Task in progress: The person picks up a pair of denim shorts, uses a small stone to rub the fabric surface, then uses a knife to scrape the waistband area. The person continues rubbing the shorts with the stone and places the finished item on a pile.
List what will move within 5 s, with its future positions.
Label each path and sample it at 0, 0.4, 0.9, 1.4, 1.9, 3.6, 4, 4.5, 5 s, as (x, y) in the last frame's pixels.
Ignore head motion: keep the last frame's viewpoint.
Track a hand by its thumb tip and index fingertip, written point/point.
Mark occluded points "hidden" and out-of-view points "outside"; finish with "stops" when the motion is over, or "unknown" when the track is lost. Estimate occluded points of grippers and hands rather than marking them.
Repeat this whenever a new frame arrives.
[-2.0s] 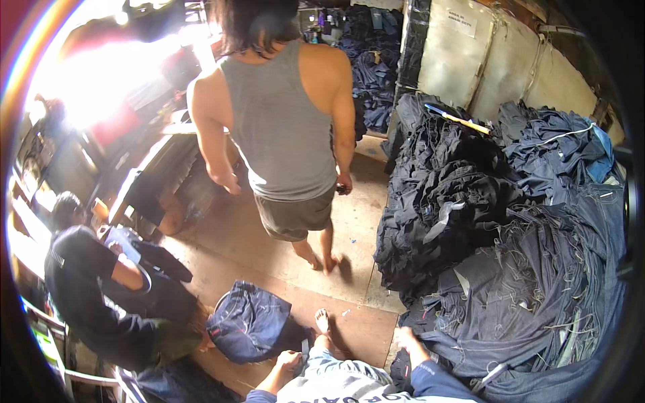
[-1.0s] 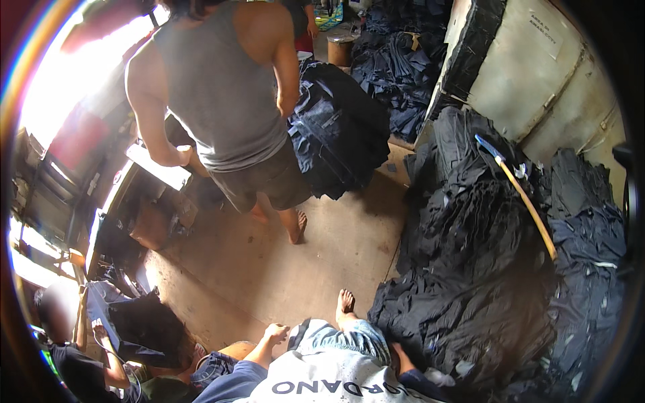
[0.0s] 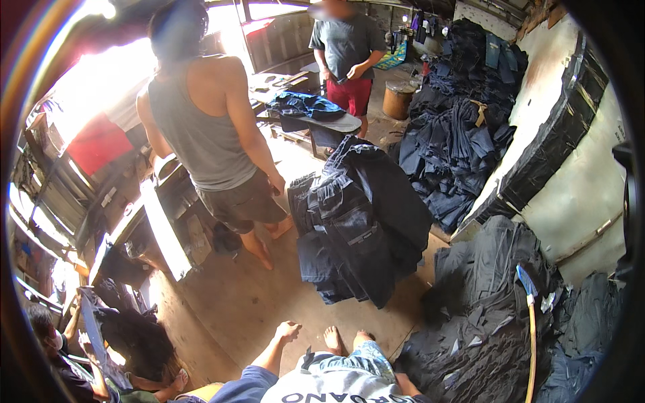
left hand: (300, 326)/(298, 330) (301, 338)/(301, 344) (322, 354)/(323, 360) (313, 348)/(312, 355) (278, 341)/(281, 346) (314, 317)/(313, 325) (304, 319)/(307, 328) (319, 315)/(319, 322) (316, 324)/(316, 332)
right hand: (389, 375)/(390, 374) (394, 308)/(394, 311) (386, 301)/(391, 305) (381, 294)/(386, 299) (365, 303)/(369, 309) (387, 293)/(389, 297) (375, 290)/(379, 295) (391, 304)/(397, 308) (388, 301)/(394, 305)

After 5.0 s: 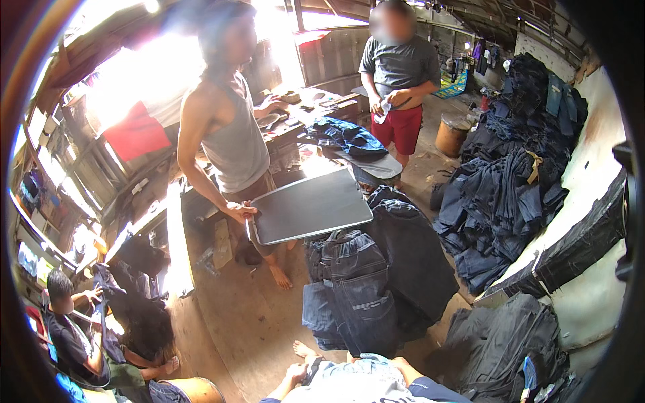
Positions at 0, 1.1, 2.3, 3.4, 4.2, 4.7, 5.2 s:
left hand: (306, 364)/(305, 370) (304, 371)/(306, 377) outside outside (249, 355)/(255, 361) (235, 294)/(238, 302) (246, 256)/(243, 264)
right hand: (385, 361)/(391, 364) (385, 361)/(392, 365) (382, 208)/(389, 184) (362, 228)/(372, 211) (372, 231)/(381, 213) (328, 165)/(341, 138) (337, 146)/(352, 131)

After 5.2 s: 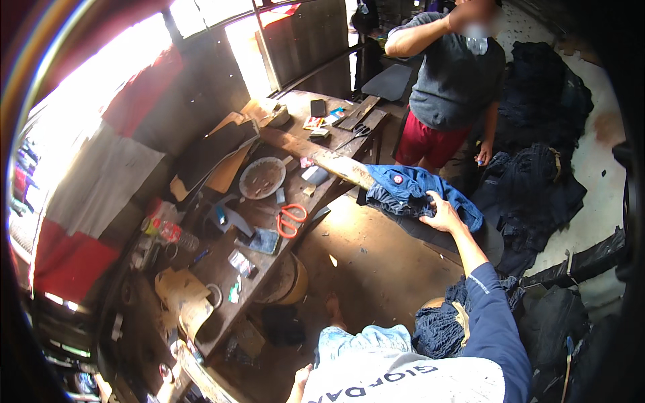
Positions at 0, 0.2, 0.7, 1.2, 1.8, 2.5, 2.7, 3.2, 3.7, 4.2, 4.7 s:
blue denim shorts: (418, 194) (417, 189) (475, 155) (501, 138) (450, 127) (247, 44) (210, 72) (216, 141) (215, 141) (223, 141) (223, 141)
left hand: (312, 363)/(310, 370) (302, 341)/(304, 346) (305, 311)/(305, 321) (344, 255)/(336, 252) (425, 153)/(359, 76) (270, 298)/(268, 296) (284, 317)/(283, 317) (321, 318)/(321, 319) (306, 315)/(305, 318) (266, 309)/(266, 310) (202, 281)/(203, 280)
right hand: (420, 220)/(431, 188) (436, 206)/(438, 187) (517, 156)/(517, 152) (568, 138)/(571, 135) (558, 92)/(558, 91) outside (186, 23)/(188, 26) (204, 121)/(218, 116) (213, 129)/(212, 111) (265, 150)/(265, 146) (300, 241)/(304, 232)

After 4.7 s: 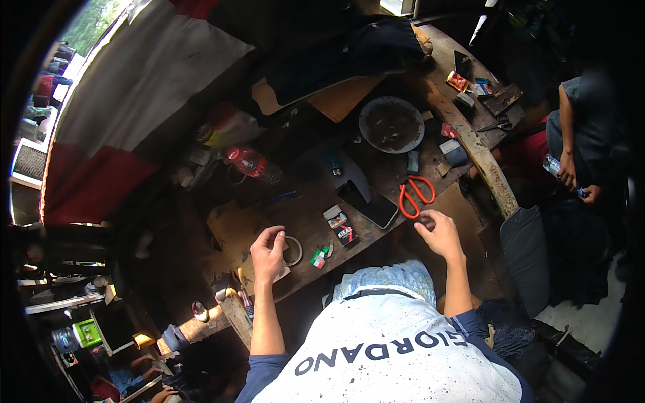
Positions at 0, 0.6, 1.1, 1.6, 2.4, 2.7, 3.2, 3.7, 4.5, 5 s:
small gray rubbing stone: (413, 161) (413, 161) (413, 161) (409, 158) (470, 241) (477, 244) (472, 248) (463, 259) (471, 293) (505, 327)
left hand: (281, 234)/(282, 230) (299, 229)/(308, 224) (373, 202)/(372, 198) (416, 169)/(395, 165) (455, 221)/(462, 251) (464, 229)/(467, 248) (461, 230)/(466, 243) (451, 237)/(455, 248) (463, 268)/(459, 281) (501, 304)/(492, 310)
right hand: (418, 226)/(423, 214) (448, 262)/(458, 251) (448, 273)/(459, 263) (431, 302)/(442, 298) (486, 238)/(471, 227) (484, 246)/(481, 230) (493, 254)/(508, 242) (468, 252)/(475, 240) (472, 287)/(480, 272) (513, 323)/(512, 312)

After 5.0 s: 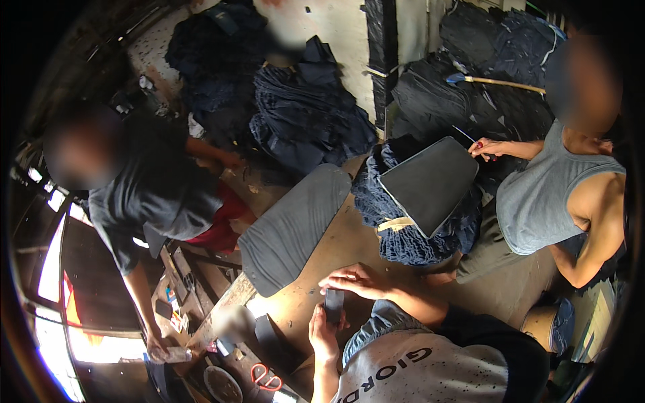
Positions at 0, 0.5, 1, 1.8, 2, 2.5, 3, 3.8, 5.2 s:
small gray rubbing stone: (334, 304) (363, 254) (357, 259) (340, 268) (338, 266) (327, 261) (311, 262) (292, 279) (334, 320)
left hand: (315, 310)/(333, 300) (341, 259)/(358, 259) (338, 255)/(357, 259) (327, 263)/(345, 265) (326, 263)/(343, 266) (315, 257)/(336, 258) (315, 271)/(324, 260) (303, 281)/(305, 272) outside
right hand: (330, 287)/(323, 284) (364, 252)/(356, 243) (364, 249)/(357, 245) (346, 264)/(346, 247) (350, 256)/(349, 243) (349, 251)/(345, 240) (326, 261)/(324, 257) (307, 267)/(294, 274) (333, 323)/(338, 311)

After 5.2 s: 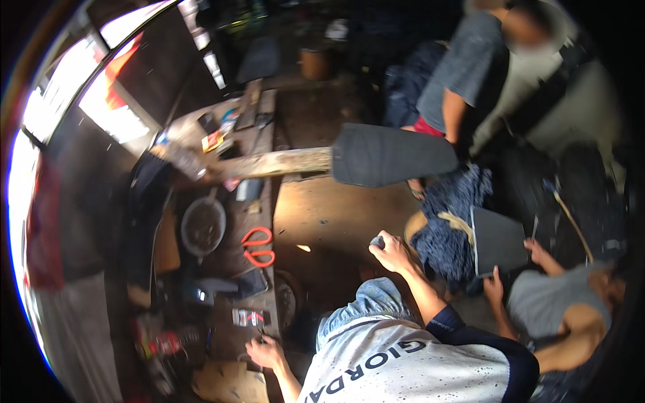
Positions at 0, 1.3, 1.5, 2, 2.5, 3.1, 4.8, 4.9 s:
small gray rubbing stone: (378, 242) (491, 226) (498, 217) (503, 211) (508, 204) hidden (462, 244) (463, 244)
small metal blade: (260, 339) (449, 148) (461, 147) (473, 159) (506, 193) hidden hidden hidden
dark denim shorts with elastic waistband: (469, 238) (469, 238) (469, 238) (469, 238) (498, 238) (492, 241) (489, 220) (489, 220)
left hand: (263, 338)/(259, 340) (450, 152)/(449, 152) (460, 147)/(459, 150) (472, 160)/(473, 163) (506, 191)/(504, 196) (506, 218)/(504, 223) (478, 237)/(475, 235) (477, 237)/(474, 234)
right hand: (368, 245)/(377, 241) (486, 219)/(490, 226) (495, 212)/(500, 220) (477, 264)/(471, 271) (516, 203)/(515, 201) (468, 258)/(466, 260) (466, 234)/(458, 244) (466, 233)/(459, 244)

